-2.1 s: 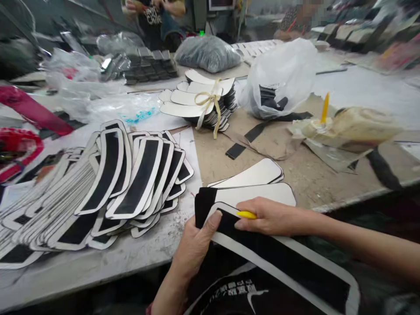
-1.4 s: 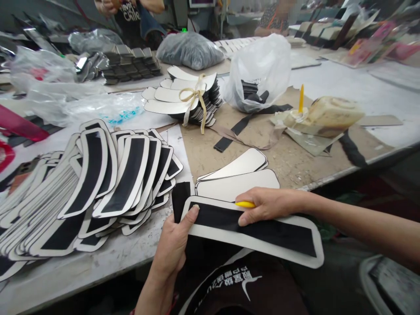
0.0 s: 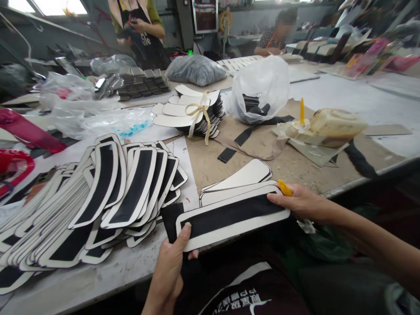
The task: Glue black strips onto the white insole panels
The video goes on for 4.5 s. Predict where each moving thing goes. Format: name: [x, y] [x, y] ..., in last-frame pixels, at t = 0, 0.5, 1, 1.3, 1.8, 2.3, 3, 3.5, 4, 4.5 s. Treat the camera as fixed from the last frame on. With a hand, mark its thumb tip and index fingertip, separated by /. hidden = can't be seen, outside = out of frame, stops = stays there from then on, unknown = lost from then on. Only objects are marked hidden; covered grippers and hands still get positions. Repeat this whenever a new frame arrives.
yellow-handled glue brush: [287, 192] [285, 189] [284, 228] [268, 232] [269, 235] [266, 238] [306, 207] [291, 205] [297, 203] [294, 201]
white insole panel with black strip: [233, 215] [230, 212] [235, 217] [238, 219] [239, 221] [240, 220] [238, 217] [236, 216] [242, 222] [242, 221]
bunch of black strips: [172, 219] [172, 219] [186, 222] [190, 223] [191, 224] [191, 224] [185, 223] [186, 223] [188, 224] [182, 227]
left hand: [193, 222]/[190, 242] [191, 222]/[192, 227] [207, 226]/[208, 242] [210, 228]/[211, 245] [210, 229]/[212, 243] [210, 229]/[213, 250] [204, 230]/[204, 245] [206, 232]/[205, 244] [207, 230]/[207, 246] [206, 230]/[198, 231]
right hand: [267, 196]/[271, 204] [265, 193]/[273, 200] [264, 221]/[256, 207] [248, 228]/[238, 217] [249, 232]/[240, 220] [251, 232]/[238, 222] [288, 204]/[289, 197] [276, 201]/[287, 211] stops

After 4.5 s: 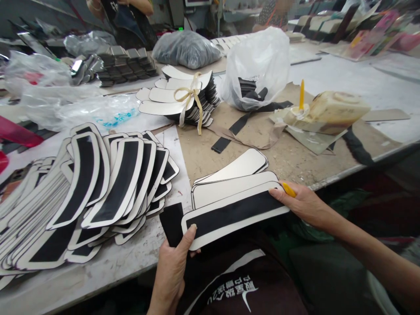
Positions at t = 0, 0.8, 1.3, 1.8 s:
left hand: [197, 225]/[189, 225] [193, 231]/[190, 215] [197, 228]/[200, 233] [196, 229]/[201, 234]

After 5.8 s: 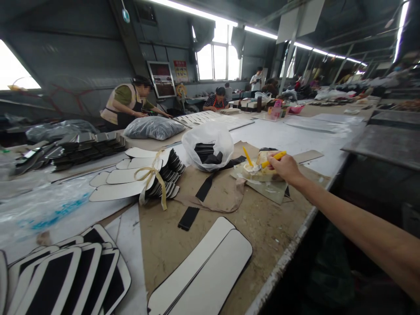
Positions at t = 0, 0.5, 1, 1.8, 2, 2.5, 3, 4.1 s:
yellow-handled glue brush: [270, 161] [289, 180] outside [246, 265] [251, 262] outside outside outside
right hand: [268, 158]/[267, 157] [286, 173]/[287, 176] outside [243, 265]/[241, 260] [251, 264]/[246, 257] outside outside outside

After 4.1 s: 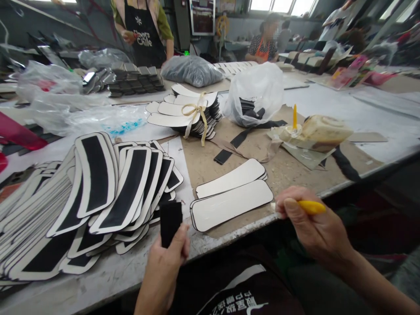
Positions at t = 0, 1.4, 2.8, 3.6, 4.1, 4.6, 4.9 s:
yellow-handled glue brush: [302, 207] [294, 200] [232, 204] [262, 188] [282, 182] stops
bunch of black strips: [171, 223] [178, 243] [186, 210] [188, 210] stops
black strip: hidden [277, 200] [233, 213] [228, 206] [230, 205] [234, 205] [236, 204]
left hand: [190, 222]/[190, 232] [200, 242]/[201, 246] [202, 213]/[198, 219] [203, 213]/[189, 232] [202, 213]/[187, 234] [202, 213]/[193, 228] [202, 213]/[197, 225]
right hand: [286, 203]/[280, 211] [270, 198]/[276, 205] [230, 209]/[235, 207] [254, 190]/[260, 189] [273, 179]/[273, 184] [267, 184]/[274, 188] [266, 188]/[279, 191]

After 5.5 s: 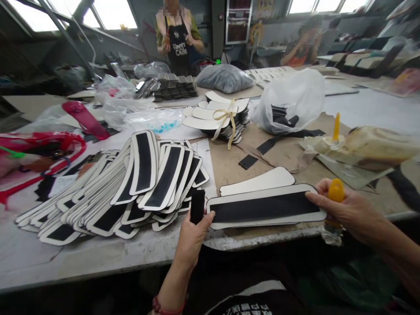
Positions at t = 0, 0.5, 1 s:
yellow-handled glue brush: [335, 206] [316, 203] [312, 223]
bunch of black strips: [198, 206] [183, 204] [176, 206]
white insole panel: [264, 207] [241, 204] [247, 205]
black strip: [264, 207] [242, 204] [248, 205]
left hand: [214, 211]/[206, 211] [202, 209]/[197, 208] [198, 210]/[195, 211]
right hand: [307, 194]/[323, 201] [289, 183]/[294, 195] [296, 191]/[305, 200]

